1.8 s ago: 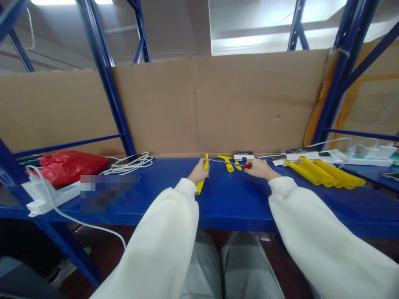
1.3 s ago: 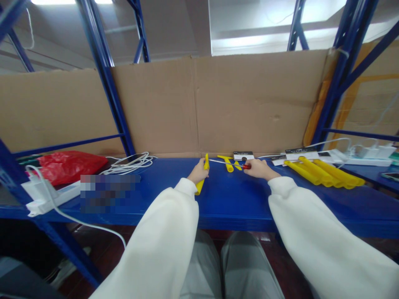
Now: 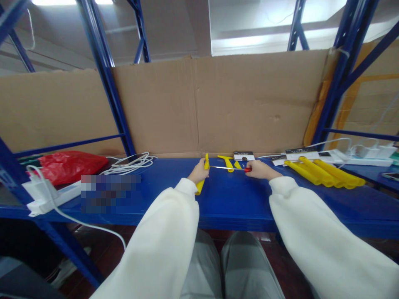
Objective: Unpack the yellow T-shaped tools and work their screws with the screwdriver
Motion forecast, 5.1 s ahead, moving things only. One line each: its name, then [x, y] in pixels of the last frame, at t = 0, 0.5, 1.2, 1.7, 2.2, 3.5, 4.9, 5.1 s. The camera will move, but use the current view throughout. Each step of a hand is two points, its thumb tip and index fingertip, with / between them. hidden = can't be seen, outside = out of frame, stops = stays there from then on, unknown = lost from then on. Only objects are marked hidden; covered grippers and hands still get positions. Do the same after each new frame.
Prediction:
red-handled screwdriver: [245, 169] [239, 175] stops
yellow T-shaped scraper: [203, 175] [205, 175] [217, 171] [217, 172] [218, 171] [213, 173] [240, 168] [236, 165]
left hand: [208, 170]/[207, 159] [210, 171]/[210, 160] [219, 172]/[224, 159] [221, 173]/[227, 160] [223, 173]/[228, 160] [220, 172]/[222, 159] [246, 159]/[249, 156] [241, 158]/[240, 154]
right hand: [248, 173]/[249, 174] [237, 177]/[239, 176] [227, 163]/[223, 161] [227, 163]/[226, 164] [229, 163]/[229, 166] [253, 165]/[254, 167] [255, 156]/[252, 156] [256, 159]/[252, 161]

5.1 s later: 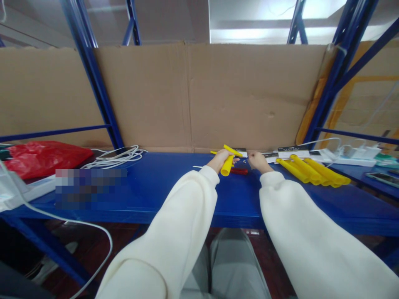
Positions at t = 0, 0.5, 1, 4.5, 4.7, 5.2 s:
yellow T-shaped scraper: [229, 162] [202, 147] [208, 154] [215, 160] stops
left hand: [233, 155]/[233, 150] [197, 155]/[207, 145] [200, 162]/[213, 154] [209, 167]/[222, 162] stops
right hand: [248, 157]/[245, 158] [253, 164]/[254, 163] [249, 166]/[244, 167] unknown

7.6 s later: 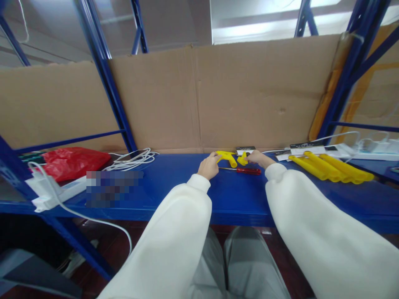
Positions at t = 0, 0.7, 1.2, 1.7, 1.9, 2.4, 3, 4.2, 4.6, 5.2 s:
yellow T-shaped scraper: [223, 155] [223, 156] [224, 156] [224, 156] [224, 156] [225, 156] [225, 156] [241, 153] [237, 151] [220, 157]
left hand: [215, 164]/[224, 157] [216, 164]/[224, 158] [216, 164]/[224, 158] [216, 164]/[225, 158] [217, 164]/[225, 158] [217, 165]/[226, 158] [217, 165]/[226, 159] [223, 165]/[227, 157] [227, 164]/[228, 153] [221, 161]/[218, 161]
right hand: [244, 159]/[244, 160] [238, 160]/[242, 159] [238, 164]/[238, 163] [237, 163]/[239, 163] [237, 163]/[240, 163] [237, 162]/[239, 163] [236, 164]/[238, 164] [256, 142]/[252, 143] [253, 142]/[249, 143] [246, 148]/[244, 147]

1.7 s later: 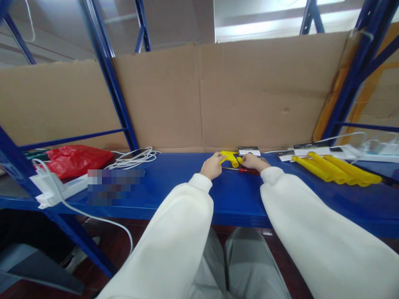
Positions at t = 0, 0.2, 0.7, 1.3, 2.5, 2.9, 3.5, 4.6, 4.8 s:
yellow T-shaped scraper: [226, 155] [226, 155] [227, 156] [227, 156] [243, 153] [239, 151] [222, 157] [228, 159] [228, 160]
left hand: [218, 164]/[227, 157] [219, 164]/[227, 157] [219, 165]/[228, 158] [219, 165]/[228, 158] [225, 165]/[229, 157] [229, 163]/[230, 153] [223, 160]/[220, 161] [224, 158]/[224, 151] [215, 157]/[218, 150]
right hand: [239, 163]/[241, 163] [239, 163]/[242, 163] [238, 162]/[241, 162] [238, 163]/[239, 164] [259, 142]/[255, 142] [256, 142]/[252, 142] [248, 147]/[247, 147] [269, 151]/[272, 146] [297, 153]/[303, 147]

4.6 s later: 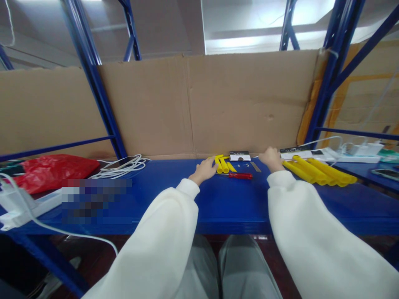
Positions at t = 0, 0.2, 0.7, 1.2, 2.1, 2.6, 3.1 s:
yellow T-shaped scraper: [310, 170] [310, 170] [306, 160] [229, 161] [218, 166] [205, 162] [203, 163]
black and white packaging card: [291, 153] [291, 153] [290, 149] [215, 146] [213, 156] [210, 157] [208, 161]
left hand: [215, 164]/[215, 157] [206, 163]/[209, 156] [204, 164]/[208, 157] [207, 161]/[202, 152] [215, 157]/[216, 159] [202, 150]/[202, 152] [194, 150]/[198, 151]
right hand: [258, 156]/[261, 151] [284, 157]/[289, 151] [294, 159]/[296, 156] [225, 160]/[222, 154] [215, 165]/[215, 155] [219, 160]/[222, 162] [219, 156]/[223, 162]

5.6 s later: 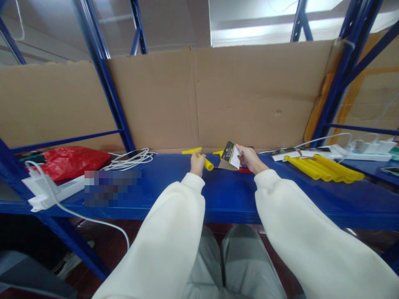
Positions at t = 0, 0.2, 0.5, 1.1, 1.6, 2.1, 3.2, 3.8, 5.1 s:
yellow T-shaped scraper: hidden [202, 159] [202, 159] [208, 164] [209, 164] [209, 164] [203, 170] [196, 172] [198, 172]
black and white packaging card: [231, 155] [236, 146] [245, 149] stops
right hand: [234, 144]/[236, 150] [244, 143]/[245, 145] [253, 147]/[255, 144] [251, 148]/[249, 147] [250, 150]/[249, 149] [247, 152]/[247, 150] [236, 173]/[241, 172] [243, 169]/[242, 167] [245, 165]/[244, 163]

